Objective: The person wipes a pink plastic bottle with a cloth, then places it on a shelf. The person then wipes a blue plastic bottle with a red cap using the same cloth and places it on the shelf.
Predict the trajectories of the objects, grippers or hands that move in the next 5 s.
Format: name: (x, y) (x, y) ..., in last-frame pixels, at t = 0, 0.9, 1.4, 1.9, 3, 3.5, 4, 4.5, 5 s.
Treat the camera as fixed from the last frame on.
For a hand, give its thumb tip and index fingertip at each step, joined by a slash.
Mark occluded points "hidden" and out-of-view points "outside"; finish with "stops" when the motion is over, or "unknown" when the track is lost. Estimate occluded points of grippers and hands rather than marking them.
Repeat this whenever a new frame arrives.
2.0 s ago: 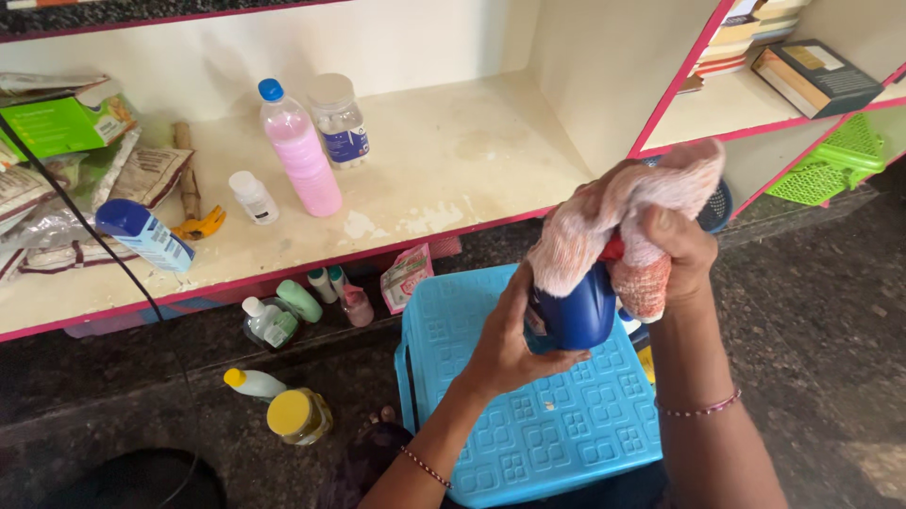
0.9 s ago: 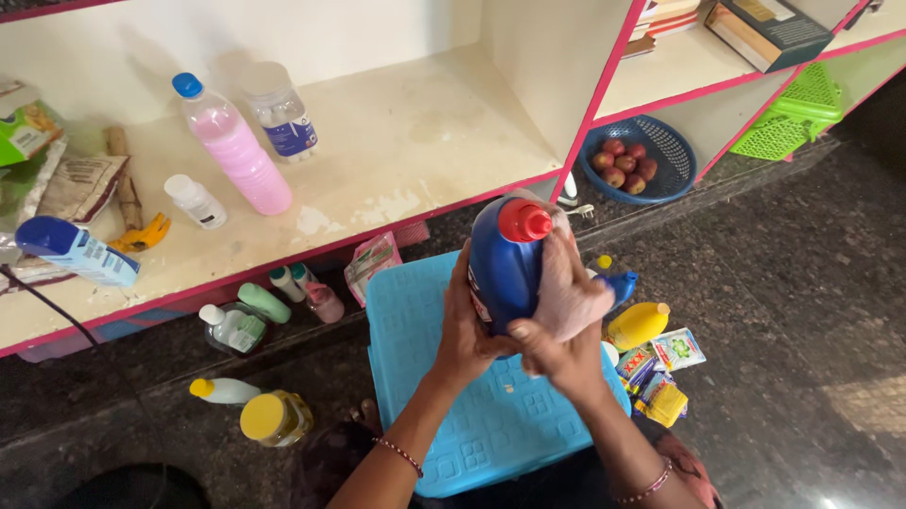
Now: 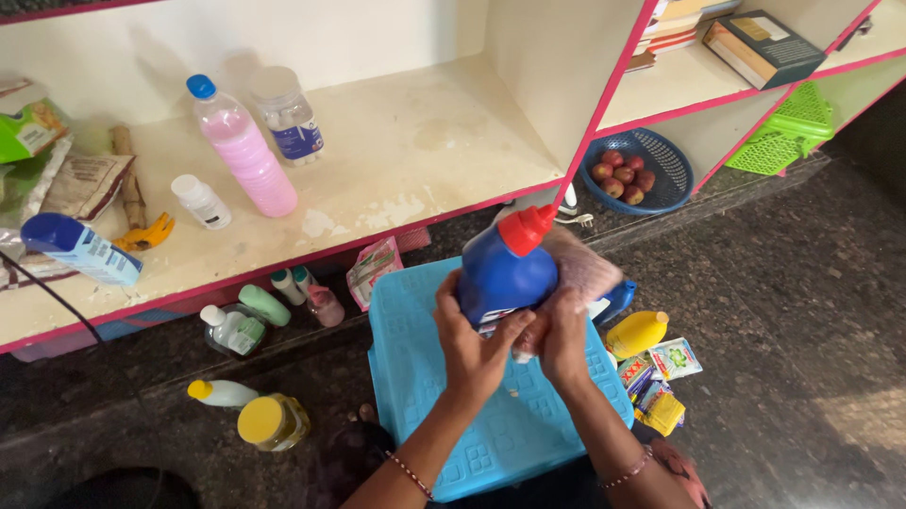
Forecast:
blue plastic bottle with red cap: (505, 274) (532, 280) (535, 287) (521, 286) (516, 278) (518, 279) (516, 298) (539, 284) (513, 264)
pink and orange cloth: (573, 276) (587, 276) (577, 296) (585, 271) (572, 255) (561, 277) (550, 205) (564, 212) (566, 281)
left hand: (533, 312)/(465, 269) (483, 314)/(493, 266) (497, 322)/(483, 272) (484, 297)/(493, 254) (532, 325)/(471, 278) (541, 335)/(477, 275) (545, 325)/(493, 269) (547, 345)/(498, 274) (523, 330)/(479, 263)
right hand: (572, 289)/(542, 265) (582, 289)/(547, 305) (557, 309)/(530, 323) (498, 348)/(569, 284) (571, 273)/(549, 264) (551, 283)/(519, 293) (510, 250)/(542, 199) (628, 229)/(578, 206) (543, 340)/(557, 265)

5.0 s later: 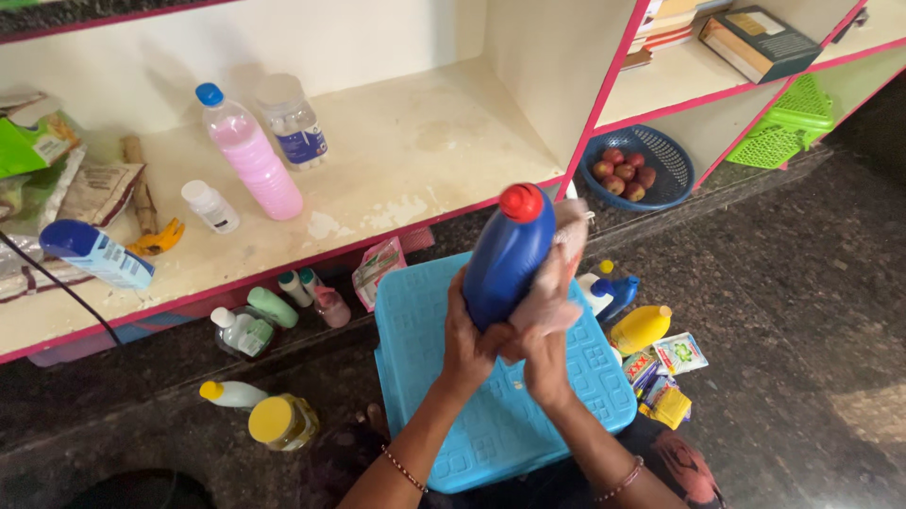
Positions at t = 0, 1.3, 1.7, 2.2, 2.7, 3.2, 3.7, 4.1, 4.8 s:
blue plastic bottle with red cap: (507, 262) (523, 269) (516, 300) (527, 303) (538, 301) (525, 299) (489, 279) (428, 246) (507, 294)
pink and orange cloth: (556, 276) (580, 275) (579, 289) (570, 273) (593, 253) (582, 276) (549, 292) (484, 313) (580, 279)
left hand: (517, 325)/(474, 262) (482, 306)/(477, 254) (465, 281)/(483, 264) (465, 300)/(440, 252) (558, 354)/(497, 260) (541, 364)/(474, 264) (509, 324)/(475, 261) (428, 291)/(441, 265) (521, 340)/(477, 262)
right hand: (535, 332)/(549, 261) (580, 270)/(551, 264) (577, 306)/(553, 291) (558, 281)/(538, 274) (607, 276)/(578, 235) (575, 303)/(550, 284) (545, 297)/(519, 285) (445, 368)/(456, 308) (574, 284)/(556, 262)

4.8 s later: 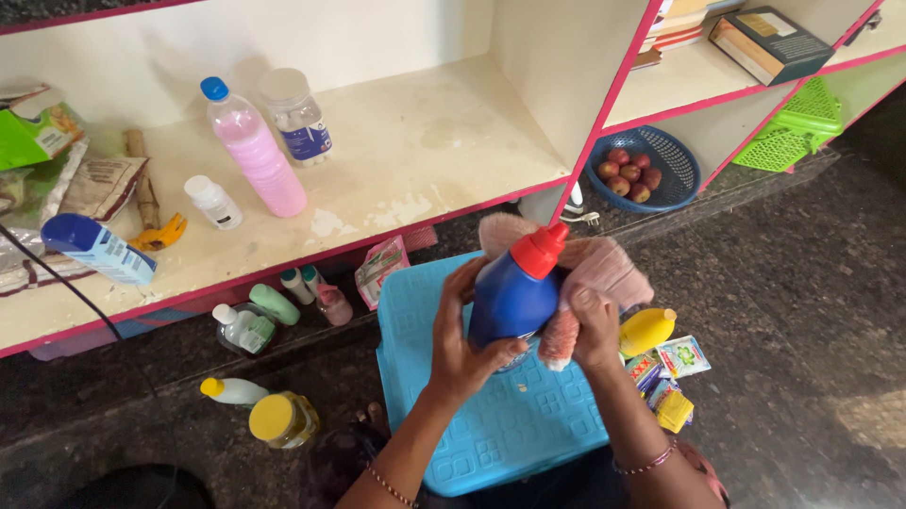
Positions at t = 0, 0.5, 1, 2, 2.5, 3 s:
blue plastic bottle with red cap: (514, 294) (524, 301) (442, 270) (301, 99) (301, 123) (296, 115)
pink and orange cloth: (587, 280) (579, 291) (548, 290) (519, 302) (518, 310) (516, 315)
left hand: (528, 342)/(484, 261) (548, 347)/(495, 271) (469, 296)/(407, 251) (328, 113)/(273, 103) (340, 169)/(291, 153) (336, 163)/(289, 153)
right hand: (581, 285)/(562, 262) (569, 277)/(541, 272) (568, 275)/(537, 267) (530, 299)/(523, 289) (528, 312)/(525, 304) (526, 319)/(522, 319)

